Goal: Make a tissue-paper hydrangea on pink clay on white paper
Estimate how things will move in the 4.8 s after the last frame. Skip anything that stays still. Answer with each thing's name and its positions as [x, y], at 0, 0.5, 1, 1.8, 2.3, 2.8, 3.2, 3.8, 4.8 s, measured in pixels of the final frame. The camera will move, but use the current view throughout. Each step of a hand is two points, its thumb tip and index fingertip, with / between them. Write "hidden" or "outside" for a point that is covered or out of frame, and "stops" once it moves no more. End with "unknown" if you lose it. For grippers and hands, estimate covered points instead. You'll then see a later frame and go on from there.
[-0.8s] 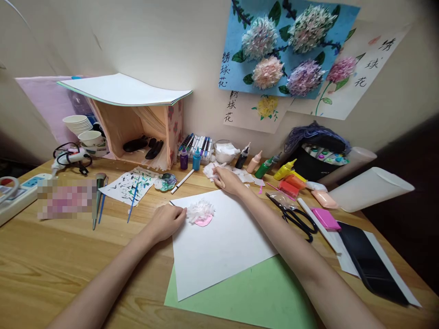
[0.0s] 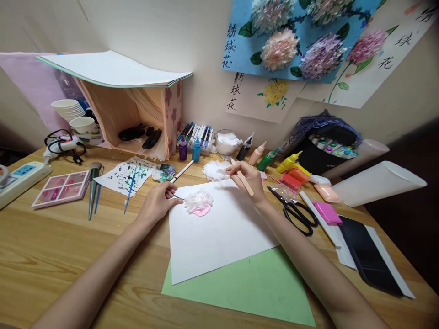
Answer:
wooden sculpting stick: [243, 179] [233, 193] [235, 195] [231, 221] [220, 217] [227, 231] [218, 227] [209, 191] [231, 185]
small white tissue piece: [225, 172] [216, 187] [216, 191] [201, 219] [197, 218] [200, 220] [196, 215] hidden hidden
left hand: [184, 201]/[177, 192] [183, 196]/[178, 191] [177, 186]/[180, 191] [196, 220]/[194, 223] [195, 215]/[194, 219] [191, 208]/[193, 210] [191, 208]/[193, 209] [186, 198]/[188, 207] [184, 198]/[188, 206]
right hand: [230, 173]/[232, 175] [220, 191]/[223, 188] [222, 192]/[223, 193] [219, 211]/[208, 223] [205, 214]/[200, 219] [213, 222]/[207, 231] [202, 222]/[201, 226] [195, 185]/[198, 204] [221, 185]/[226, 181]

